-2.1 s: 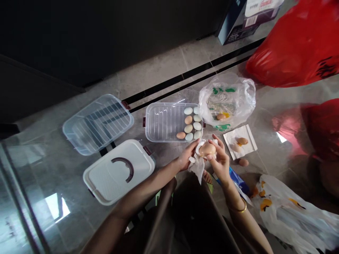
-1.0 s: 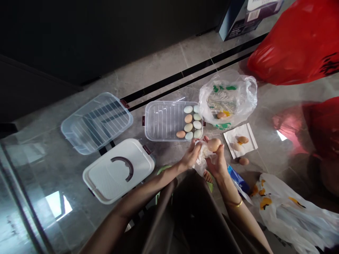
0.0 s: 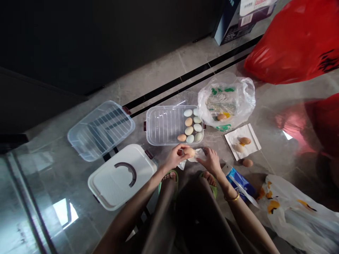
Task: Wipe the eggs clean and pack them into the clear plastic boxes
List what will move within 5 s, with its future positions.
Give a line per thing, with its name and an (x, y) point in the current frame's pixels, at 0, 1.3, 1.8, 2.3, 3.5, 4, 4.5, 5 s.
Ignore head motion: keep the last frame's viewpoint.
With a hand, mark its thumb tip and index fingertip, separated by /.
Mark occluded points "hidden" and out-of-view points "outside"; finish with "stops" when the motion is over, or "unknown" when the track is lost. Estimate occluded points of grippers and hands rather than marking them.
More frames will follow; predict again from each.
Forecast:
brown egg: (189, 152) (199, 154) (202, 156) (194, 153) (201, 158) (193, 153) (199, 152) (198, 153)
crumpled white tissue: (198, 155) (205, 159) (204, 162) (200, 158) (200, 149) (199, 151) (201, 147) (201, 148)
left hand: (192, 155)/(189, 148) (202, 161)/(200, 153) (203, 163)/(202, 154) (194, 156)/(196, 151) (202, 164)/(203, 155) (196, 155)/(195, 147) (199, 157)/(197, 146) (198, 158)/(198, 149)
right hand: (197, 156)/(202, 150) (203, 146)/(194, 149) (203, 146)/(198, 151) (199, 157)/(197, 145) (200, 146)/(197, 149) (198, 150)/(194, 142) (200, 143)/(193, 141) (203, 143)/(196, 142)

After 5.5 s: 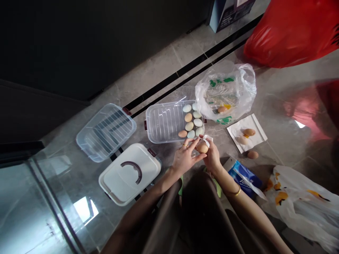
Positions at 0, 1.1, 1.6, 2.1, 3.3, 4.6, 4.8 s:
brown egg: (202, 147) (199, 145) (178, 125) (181, 127) (181, 124) stops
brown egg: (221, 109) (221, 109) (221, 109) (221, 109) (221, 109) (222, 131) (217, 141)
crumpled white tissue: (207, 140) (203, 150) (202, 148) hidden (203, 146) (203, 146) (199, 144)
translucent plastic egg bag with green print: (226, 92) (226, 92) (226, 92) (226, 92) (228, 98) (232, 101) (232, 101)
left hand: (205, 155)/(200, 139) (198, 148)/(200, 143) (178, 130)/(176, 121) (180, 131)/(180, 122) (215, 121)/(217, 122) (195, 145)/(195, 140) (197, 144)/(194, 139)
right hand: (207, 138)/(201, 136) (200, 139)/(196, 141) (202, 142)/(198, 142) unknown

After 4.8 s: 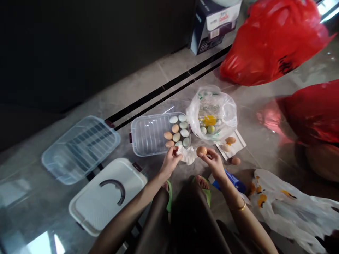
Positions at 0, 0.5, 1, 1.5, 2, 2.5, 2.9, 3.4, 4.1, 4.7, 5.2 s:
brown egg: (202, 151) (193, 158) (199, 154) (193, 156) (194, 154) (194, 154) (191, 151) (189, 159) (189, 157) (191, 160) (185, 161)
crumpled white tissue: (186, 155) (189, 154) (191, 154) (189, 155) (186, 155) (187, 155) (185, 155) (184, 158) (177, 151) (185, 157) (181, 153)
left hand: (183, 155)/(181, 150) (185, 155)/(191, 153) (191, 158)/(192, 156) (185, 157)/(180, 156) (185, 154)/(182, 152) (184, 156)/(187, 147) (189, 160)/(187, 147) (187, 160)/(187, 153) (176, 149)/(177, 147) (189, 158)/(188, 153) (183, 152)/(183, 151)
right hand: (199, 154)/(200, 151) (190, 162)/(193, 155) (199, 155)/(195, 154) (190, 159)/(193, 155) (193, 157)/(192, 154) (190, 160)/(194, 154) (189, 153)/(186, 153) (189, 158)/(185, 155) (185, 163)/(189, 156) (190, 158)/(189, 155) (185, 163)/(185, 158)

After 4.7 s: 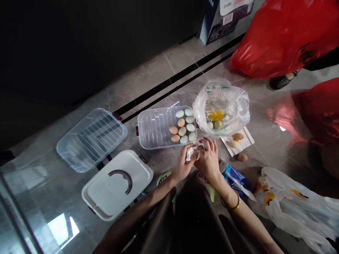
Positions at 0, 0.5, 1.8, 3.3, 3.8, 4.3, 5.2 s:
brown egg: (197, 155) (191, 155) (192, 148) (195, 153) (192, 152) (187, 147) (197, 151)
crumpled white tissue: (191, 152) (187, 147) (202, 152) (195, 149) (195, 142) (199, 144) (194, 146)
left hand: (196, 152)/(195, 147) (190, 146)/(189, 145) (195, 153)/(193, 142) (196, 157)/(196, 148) (193, 157)/(196, 146) (189, 149)/(187, 146) (198, 157)/(196, 148)
right hand: (196, 153)/(195, 149) (191, 157)/(192, 152) (203, 142)/(194, 139) (191, 142)/(186, 148) (195, 140)/(192, 142) (199, 142)/(196, 138) (196, 141)/(192, 144)

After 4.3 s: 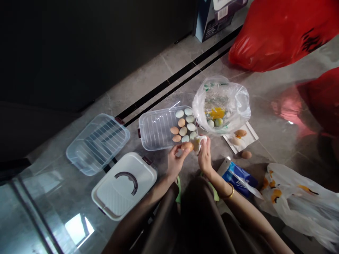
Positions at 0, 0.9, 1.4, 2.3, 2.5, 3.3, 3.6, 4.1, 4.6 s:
brown egg: (187, 147) (198, 150) (198, 153) (198, 154) (200, 152) (201, 153) (197, 152) (194, 147) (191, 147)
crumpled white tissue: (200, 143) (194, 145) (197, 144) (191, 145) (194, 158) (196, 146) (200, 141) (201, 141) (196, 139)
left hand: (189, 149)/(187, 146) (199, 156)/(197, 147) (201, 160)/(203, 148) (197, 157)/(202, 150) (199, 159)/(198, 142) (192, 150)/(193, 148) (197, 157)/(200, 144) (195, 152)/(194, 140) (195, 153)/(193, 143)
right hand: (199, 141)/(196, 138) (196, 141)/(192, 144) (196, 142)/(193, 146) (193, 141)/(190, 146) (196, 143)/(192, 146) (198, 142)/(195, 144) (200, 140)/(197, 142) (202, 141)/(199, 140) (198, 141)/(195, 136)

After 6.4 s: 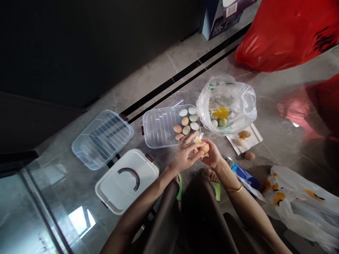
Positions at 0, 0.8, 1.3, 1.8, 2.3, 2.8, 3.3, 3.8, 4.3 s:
brown egg: (204, 147) (201, 148) (188, 143) (188, 145) (192, 142) (188, 147) (191, 142) (193, 141) (185, 138)
crumpled white tissue: (199, 140) (197, 144) (183, 139) (183, 139) (185, 141) (183, 152) (182, 139) (181, 139) (177, 143)
left hand: (204, 152)/(203, 141) (196, 145)/(196, 134) (187, 139)/(188, 134) (184, 138)/(184, 136) (188, 140)/(190, 134) (187, 139)/(188, 141) (183, 136)/(186, 134) (183, 135)/(185, 135) (175, 135)/(182, 136)
right hand: (200, 139)/(197, 142) (206, 134)/(197, 142) (188, 147)/(189, 135) (187, 151)/(187, 138) (190, 147)/(189, 137) (187, 153)/(185, 142) (190, 148)/(195, 137) (192, 145)/(195, 139) (185, 142)/(187, 132)

